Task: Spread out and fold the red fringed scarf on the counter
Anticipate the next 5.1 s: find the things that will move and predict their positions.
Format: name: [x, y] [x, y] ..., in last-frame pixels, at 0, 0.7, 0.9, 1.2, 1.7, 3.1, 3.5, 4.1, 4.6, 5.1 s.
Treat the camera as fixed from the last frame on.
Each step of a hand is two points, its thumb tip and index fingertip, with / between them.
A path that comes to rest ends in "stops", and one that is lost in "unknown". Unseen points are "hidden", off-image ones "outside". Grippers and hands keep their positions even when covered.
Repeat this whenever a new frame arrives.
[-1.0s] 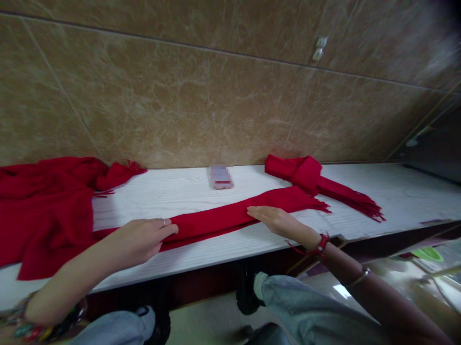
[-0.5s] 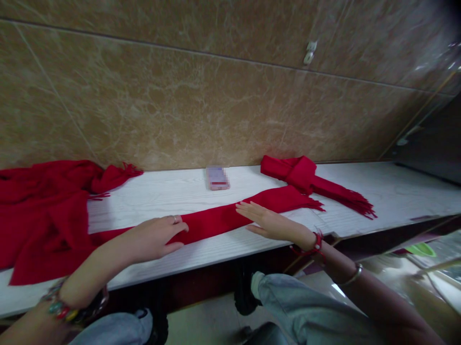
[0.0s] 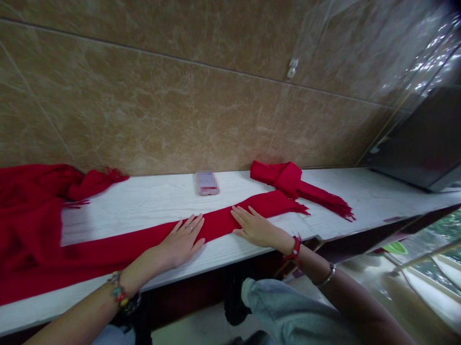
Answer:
long red fringed scarf: [148, 241] [144, 242] [139, 243] [140, 243] [142, 243] [160, 237] [160, 237] [147, 239] [118, 249] [110, 247]
left hand: [203, 240]/[201, 221] [208, 237]/[203, 216] [208, 236]/[202, 216] [208, 236]/[202, 216] [207, 236]/[202, 216] [233, 229]/[237, 218] [239, 229]/[239, 219] [210, 239]/[215, 224] [159, 252]/[177, 242] [156, 245]/[176, 239]
right hand: [234, 232]/[231, 213] [241, 210]/[239, 196] [217, 224]/[212, 210] [246, 209]/[240, 200] unknown

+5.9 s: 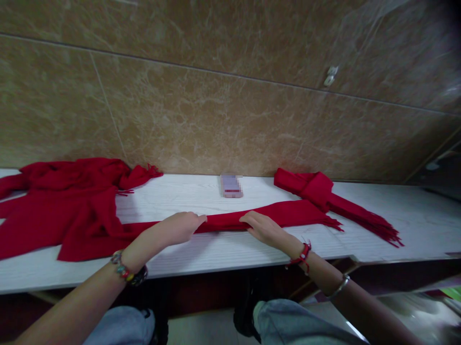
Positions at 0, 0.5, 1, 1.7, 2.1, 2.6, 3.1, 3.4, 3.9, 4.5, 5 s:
long red fringed scarf: [153, 227] [164, 228] [167, 230] [169, 233] [165, 234] [158, 232] [150, 231] [154, 230] [153, 231] [226, 211] [258, 219]
left hand: [196, 226]/[204, 226] [210, 231]/[213, 234] [208, 237]/[222, 234] [223, 258]/[222, 233] [215, 244]/[211, 225] [205, 240]/[208, 227] [215, 218]/[217, 214] [215, 218]/[216, 217] [217, 214]/[219, 212] [269, 173]/[274, 169] [310, 187]/[315, 184]
right hand: [249, 227]/[239, 223] [249, 226]/[245, 228] [253, 233]/[245, 232] [240, 247]/[230, 227] [229, 239]/[224, 219] [237, 239]/[230, 221] [228, 239]/[224, 241] [228, 238]/[230, 240] [230, 232]/[226, 233] [293, 194]/[279, 188] [332, 200]/[317, 191]

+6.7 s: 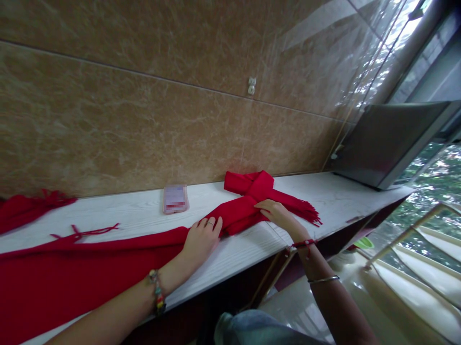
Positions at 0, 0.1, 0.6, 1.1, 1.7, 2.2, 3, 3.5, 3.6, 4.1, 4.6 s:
long red fringed scarf: [169, 244] [169, 244] [168, 249] [163, 245] [173, 251] [174, 258] [168, 248] [171, 248] [170, 248] [169, 251] [155, 264]
left hand: [214, 236]/[220, 221] [213, 229]/[221, 218] [214, 235]/[227, 227] [208, 238]/[223, 230] [216, 215]/[213, 215] [209, 232]/[204, 217] [238, 229]/[235, 214] [236, 223]/[232, 210] [235, 223]/[232, 211] [236, 223]/[232, 210] [178, 225]/[178, 209]
right hand: [261, 210]/[253, 208] [262, 209]/[253, 207] [268, 213]/[256, 210] [264, 212]/[255, 213] [239, 214]/[233, 205] [243, 214]/[235, 206] [245, 212]/[241, 202] [241, 213]/[237, 205] [242, 213]/[237, 205] [243, 214]/[238, 206] [229, 205]/[227, 192]

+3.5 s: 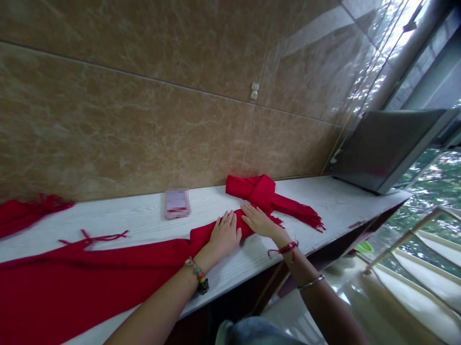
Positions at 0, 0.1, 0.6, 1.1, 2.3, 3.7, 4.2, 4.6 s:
long red fringed scarf: [173, 255] [172, 255] [171, 258] [158, 273] [165, 265] [168, 264] [160, 267] [162, 266]
left hand: [240, 229]/[236, 215] [239, 229]/[235, 216] [240, 229]/[235, 215] [181, 232]/[181, 215] outside outside outside outside
right hand: [244, 218]/[239, 210] [245, 218]/[240, 209] [246, 219]/[240, 211] [232, 210]/[230, 197] [114, 268]/[103, 265] [116, 269]/[107, 267] [117, 269]/[106, 268] [119, 266]/[110, 263]

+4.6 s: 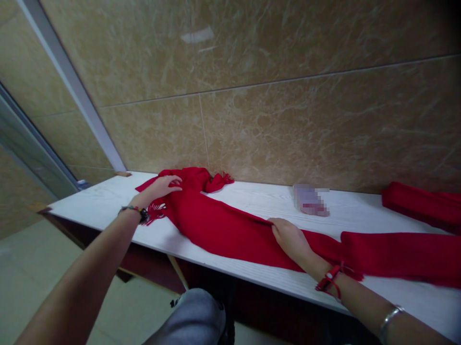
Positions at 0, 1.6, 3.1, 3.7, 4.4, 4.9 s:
long red fringed scarf: [313, 245] [273, 236] [287, 234] [270, 228] [272, 233] [268, 227]
right hand: [275, 227]/[267, 222] [307, 234]/[296, 218] [370, 254]/[351, 243] [323, 248]/[307, 238] [341, 252]/[320, 243] [344, 255]/[315, 241]

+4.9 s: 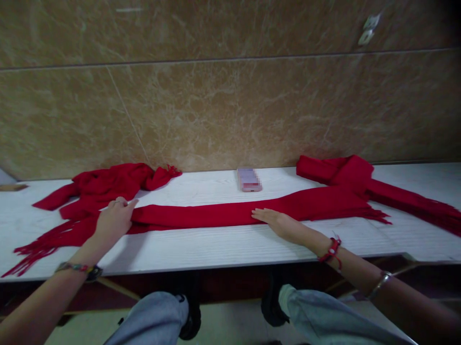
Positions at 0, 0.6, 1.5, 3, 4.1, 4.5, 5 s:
long red fringed scarf: [212, 215] [224, 212] [224, 210] [236, 211] [216, 216] [203, 216] [205, 216]
left hand: [131, 217]/[142, 203] [235, 224]/[238, 212] [262, 222]/[260, 209] [234, 219]/[234, 206] [189, 214]/[192, 206] [175, 225]/[187, 211] [170, 220]/[180, 217]
right hand: [269, 222]/[249, 217] [271, 232]/[258, 215] [275, 232]/[267, 213] [307, 206]/[300, 194] [244, 222]/[239, 206] [231, 220]/[214, 216] [238, 220]/[222, 213]

